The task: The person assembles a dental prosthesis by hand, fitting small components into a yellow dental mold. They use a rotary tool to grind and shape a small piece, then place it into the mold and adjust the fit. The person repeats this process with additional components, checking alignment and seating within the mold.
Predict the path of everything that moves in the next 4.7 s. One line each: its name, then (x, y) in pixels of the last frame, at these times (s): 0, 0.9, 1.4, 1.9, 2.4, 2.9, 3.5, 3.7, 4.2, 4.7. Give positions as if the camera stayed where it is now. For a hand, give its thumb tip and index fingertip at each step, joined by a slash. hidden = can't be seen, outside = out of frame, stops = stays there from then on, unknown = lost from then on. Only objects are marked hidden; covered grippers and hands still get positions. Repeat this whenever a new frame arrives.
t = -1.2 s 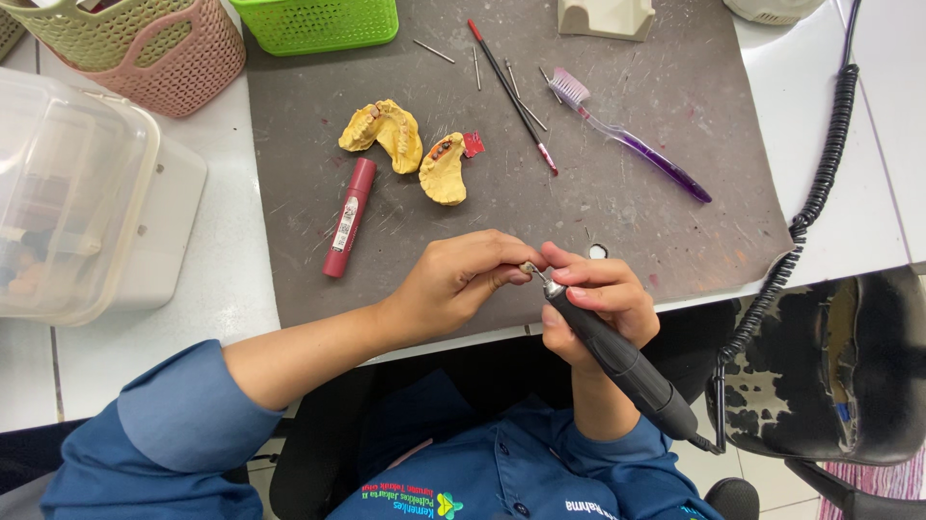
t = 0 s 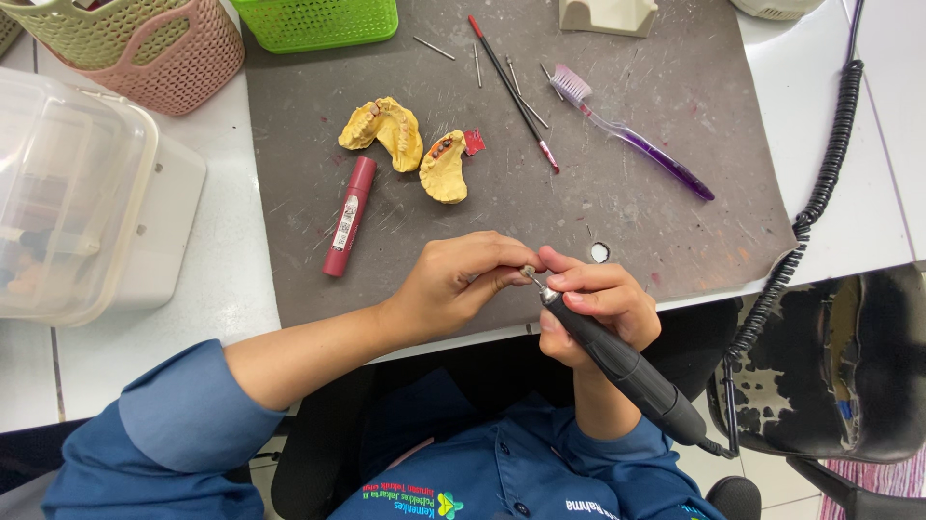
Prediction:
black rotary handpiece: (625, 367) (646, 359) (919, 12) (876, 18) outside (617, 308) (573, 369) (588, 357) (498, 266) (551, 330)
small beige dental prosthesis piece: (527, 270) (527, 268) (508, 248) (490, 228) (471, 207) stops
thin metal bur: (537, 282) (563, 276) outside outside hidden hidden hidden hidden (555, 130) (700, 215)
left hand: (522, 278)/(533, 262) (519, 276)/(536, 258) (483, 240)/(512, 198) (503, 240)/(517, 222) (560, 337)/(574, 319) (634, 369)/(614, 354) (572, 409)/(562, 397) (561, 368)/(556, 354) (529, 275)/(514, 275) (561, 349)/(537, 347)
right hand: (544, 305)/(572, 293) (588, 306)/(607, 290) outside outside (811, 29)/(824, 42) (577, 237)/(622, 194) (580, 384)/(580, 365) (542, 418)/(563, 377) (512, 206)/(497, 207) (771, 182)/(726, 179)

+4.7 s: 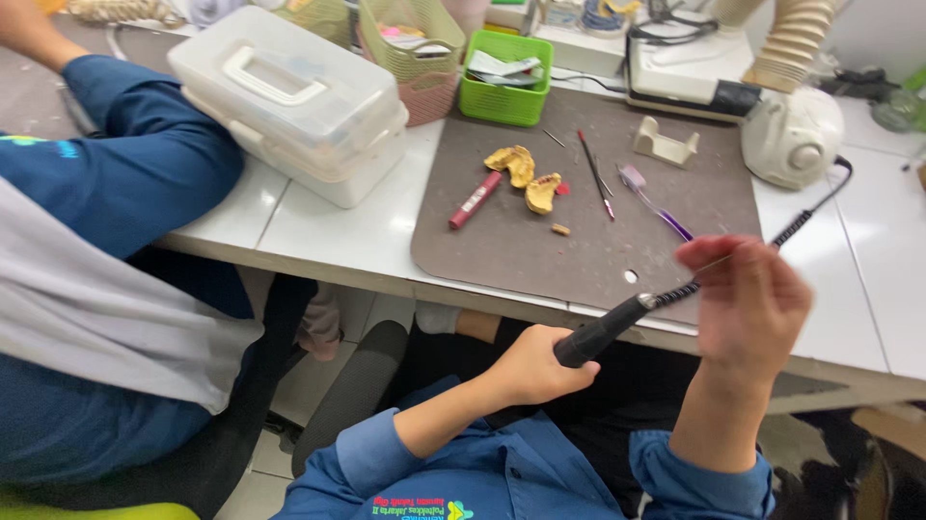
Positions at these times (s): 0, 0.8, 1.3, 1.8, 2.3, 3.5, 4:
black rotary handpiece: (590, 339) (764, 278) (753, 253) (744, 230) stops
left hand: (591, 374)/(571, 372) (557, 286)/(558, 249) (438, 275)/(451, 268) (436, 286)/(447, 280) (433, 293)/(446, 289) (426, 303)/(436, 293) (419, 294)/(429, 286)
right hand: (754, 249)/(728, 246) (737, 284)/(764, 293) (679, 209)/(698, 200) (642, 196)/(646, 183) (633, 185)/(626, 177) (594, 182)/(586, 174) (565, 163)/(562, 177)

